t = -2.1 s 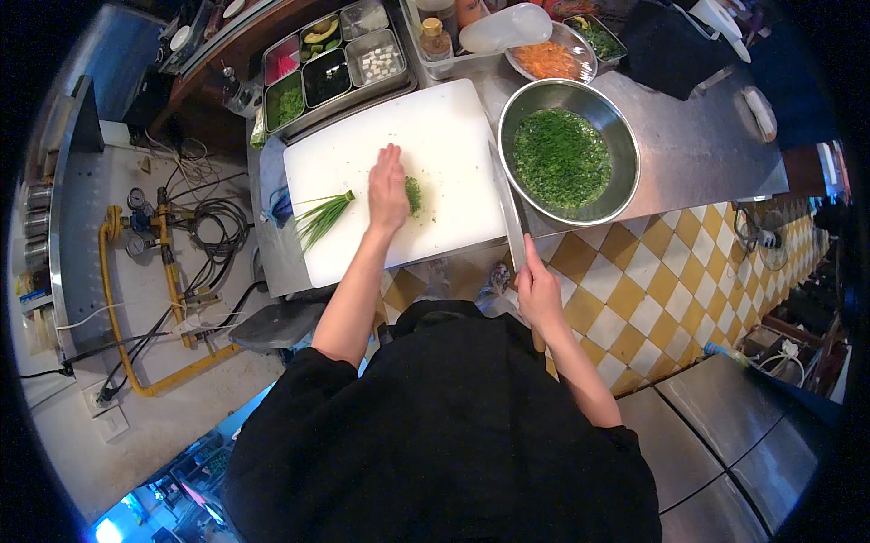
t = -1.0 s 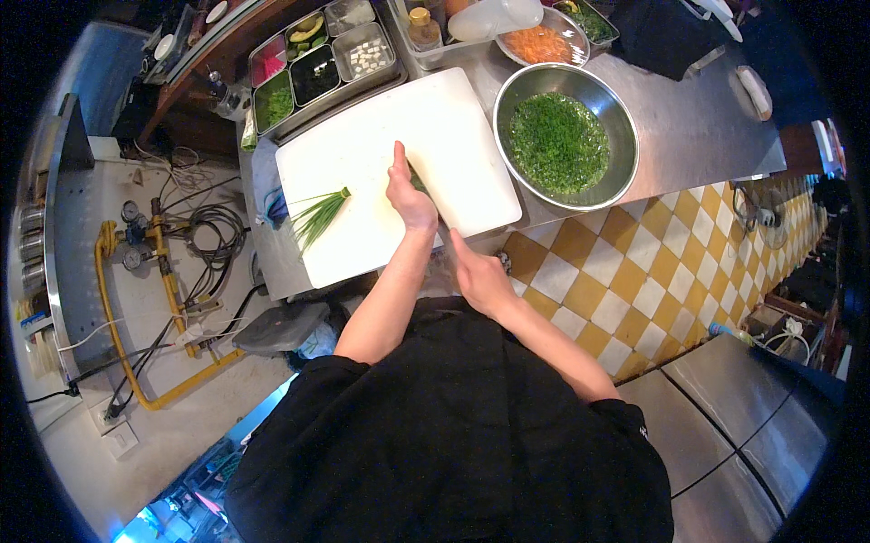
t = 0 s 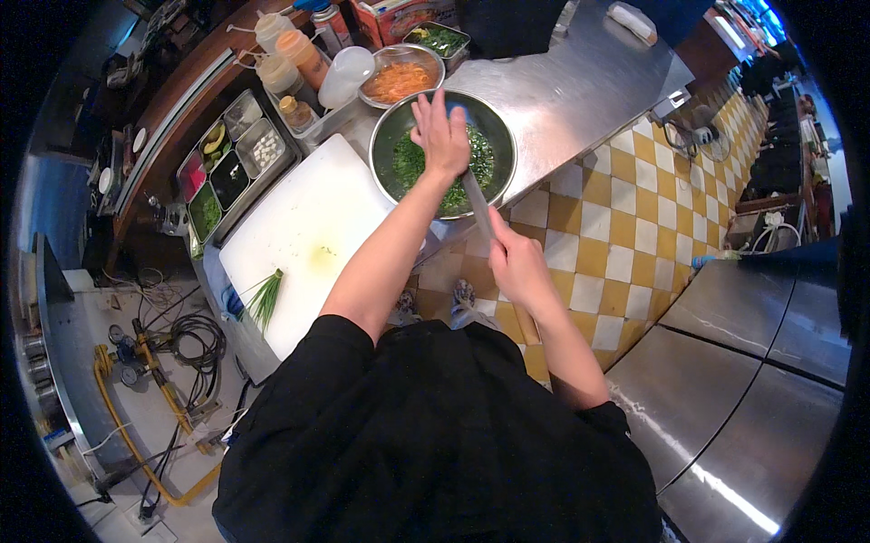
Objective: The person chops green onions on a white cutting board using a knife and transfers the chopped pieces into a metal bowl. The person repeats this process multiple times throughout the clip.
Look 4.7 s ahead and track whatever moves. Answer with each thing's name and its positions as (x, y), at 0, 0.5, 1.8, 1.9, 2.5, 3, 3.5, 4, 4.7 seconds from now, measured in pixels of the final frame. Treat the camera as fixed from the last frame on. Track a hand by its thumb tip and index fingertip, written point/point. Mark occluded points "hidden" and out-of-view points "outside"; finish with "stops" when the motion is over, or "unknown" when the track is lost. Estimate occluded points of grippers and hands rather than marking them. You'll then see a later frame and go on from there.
long knife with wooden handle: (478, 206) (478, 207) (477, 200) (477, 198) (480, 190) (497, 199) (418, 232) (324, 240) (324, 246)
bunch of green onion stalks: (266, 295) (266, 295) (266, 295) (266, 295) (266, 295) (266, 295) (271, 287) (246, 294) (281, 392)
left hand: (460, 110)/(437, 89) (389, 94)/(431, 87) (346, 108)/(391, 105) (351, 104)/(393, 103) (427, 111)/(430, 118) (438, 136)/(427, 122) (282, 284)/(269, 268) (252, 271)/(260, 262) (357, 304)/(362, 317)
right hand: (496, 245)/(492, 208) (501, 264)/(496, 229) (491, 253)/(490, 222) (491, 251)/(490, 219) (495, 243)/(494, 211) (507, 244)/(508, 214) (465, 288)/(449, 254) (379, 250)/(351, 240) (361, 309)/(341, 297)

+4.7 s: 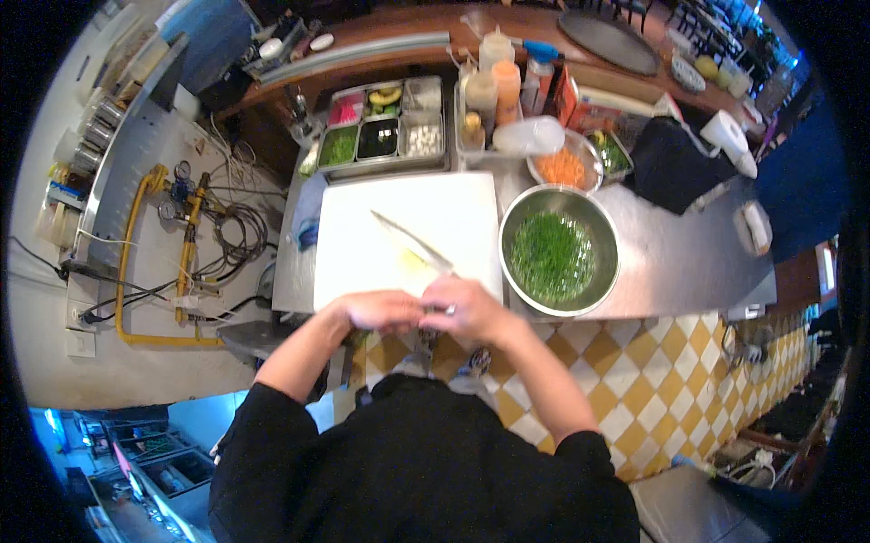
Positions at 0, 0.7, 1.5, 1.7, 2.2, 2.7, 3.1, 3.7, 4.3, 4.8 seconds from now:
long knife with wooden handle: (424, 248) (424, 248) (424, 248) (424, 248) (437, 244) (451, 281) (442, 288) (426, 293) (418, 292) (426, 294)
bunch of green onion stalks: (300, 335) (277, 416) (241, 450) (259, 441) (356, 306) (401, 262) stops
left hand: (422, 316)/(417, 328) (301, 407)/(299, 417) (261, 443)/(263, 447) (277, 439)/(278, 442) (368, 310)/(362, 306) (403, 277)/(400, 255) (407, 280)/(411, 253) (402, 281)/(405, 262) (401, 277)/(400, 270) (397, 279)/(400, 272)
right hand: (425, 323)/(418, 303) (307, 393)/(303, 388) (263, 357)/(265, 347) (286, 338)/(286, 329) (479, 283)/(476, 260) (465, 330)/(470, 311) (444, 347)/(452, 316) (418, 361)/(429, 322) (413, 366)/(421, 325) (413, 369)/(422, 327)

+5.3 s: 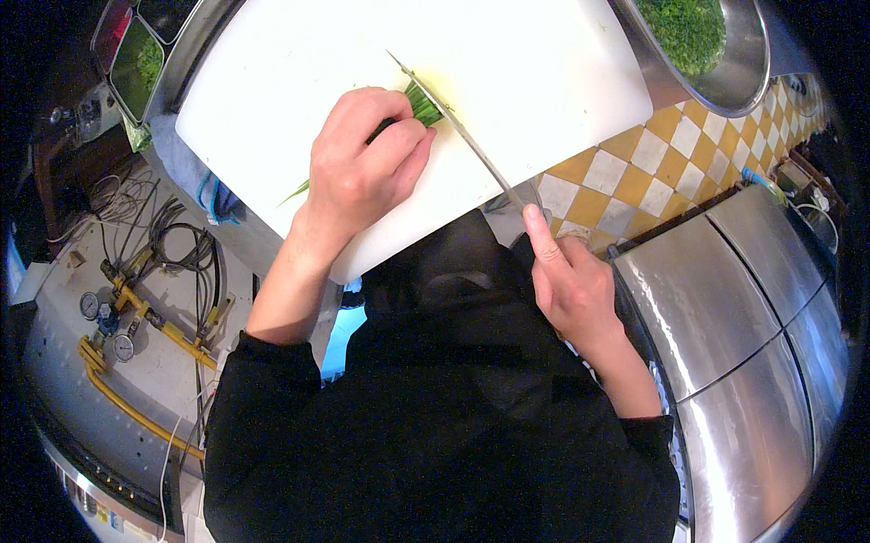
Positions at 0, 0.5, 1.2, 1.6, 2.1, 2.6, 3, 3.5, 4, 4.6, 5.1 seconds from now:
long knife with wooden handle: (472, 145) (465, 156) (465, 148) (455, 139) (467, 148) (478, 164) (450, 126) (479, 166) (476, 165) (471, 156) (457, 123)
right hand: (537, 264)/(523, 211) (532, 282)/(517, 233) (541, 272)/(519, 216) (533, 267)/(512, 211) (539, 269)/(519, 215) (548, 286)/(529, 235) (532, 252)/(509, 194) (547, 287)/(531, 235) (547, 287)/(530, 234) (547, 276)/(529, 227) (537, 253)/(520, 192)

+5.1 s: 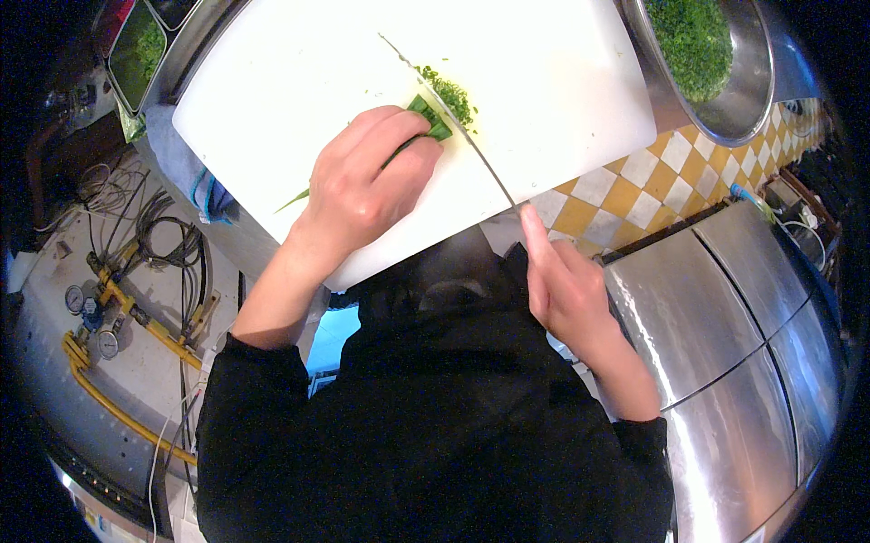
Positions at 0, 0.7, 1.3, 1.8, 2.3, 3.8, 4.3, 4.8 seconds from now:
long knife with wooden handle: (465, 134) (486, 182) (460, 144) (480, 168) (480, 173) (482, 178) (465, 138) (448, 129)
right hand: (533, 266)/(522, 207) (545, 306)/(534, 257) (532, 273)/(517, 221) (540, 286)/(526, 236) (540, 290)/(526, 241) (543, 298)/(529, 252) (533, 267)/(514, 215) (529, 254)/(509, 199)

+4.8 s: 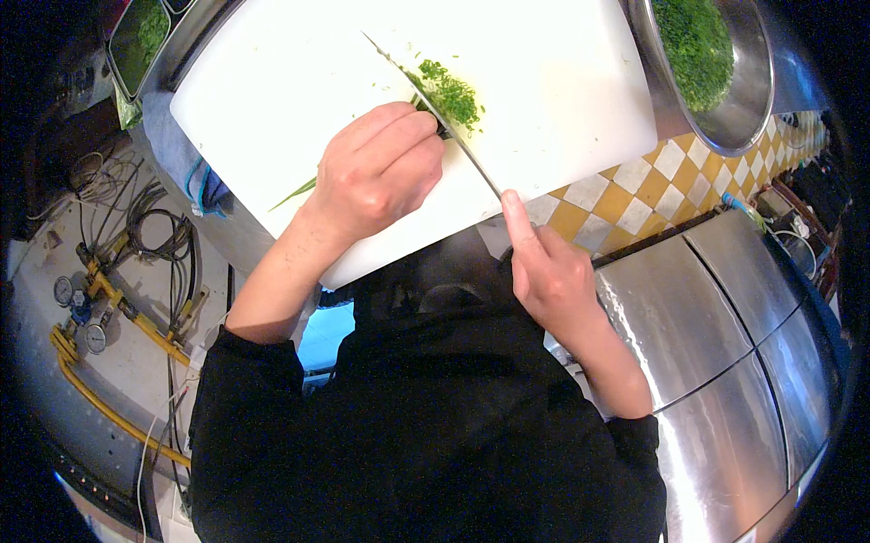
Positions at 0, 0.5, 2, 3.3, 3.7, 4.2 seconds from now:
long knife with wooden handle: (450, 128) (477, 170) (480, 158) (493, 174) (489, 183) (485, 178)
right hand: (526, 256)/(509, 200) (536, 287)/(522, 236) (538, 281)/(527, 231) (552, 296)/(539, 247) stops

